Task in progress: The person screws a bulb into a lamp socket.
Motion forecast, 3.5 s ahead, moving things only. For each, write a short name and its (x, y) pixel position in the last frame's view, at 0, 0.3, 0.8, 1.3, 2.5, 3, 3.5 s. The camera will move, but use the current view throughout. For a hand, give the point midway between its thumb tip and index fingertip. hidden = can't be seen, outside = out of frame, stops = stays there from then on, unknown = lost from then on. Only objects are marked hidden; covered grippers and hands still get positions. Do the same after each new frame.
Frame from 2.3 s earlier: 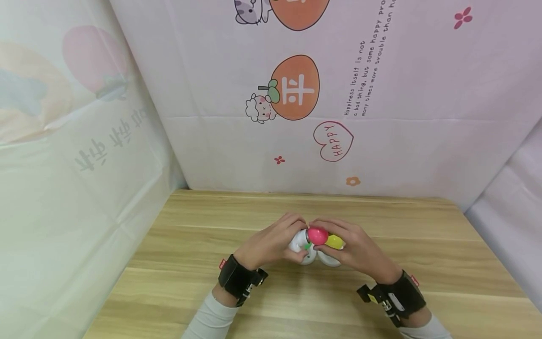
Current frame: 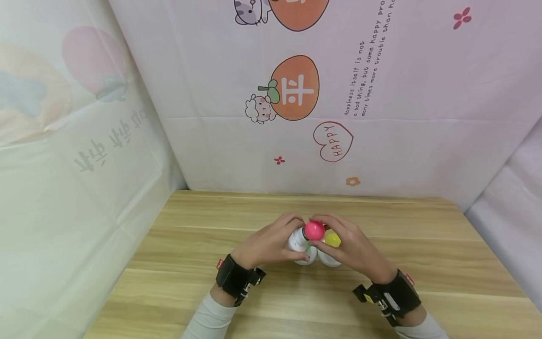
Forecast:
pink light bulb: (314, 231) (311, 230) (308, 232) (305, 233) (278, 226) (275, 229) (276, 235)
white lamp socket: (297, 240) (296, 239) (293, 236) (292, 236) (278, 239) (276, 242) (277, 247)
left hand: (312, 245) (313, 244) (314, 238) (313, 237) (287, 229) (284, 232) (284, 237)
right hand: (317, 235) (314, 234) (312, 235) (310, 236) (330, 239) (334, 239) (334, 238)

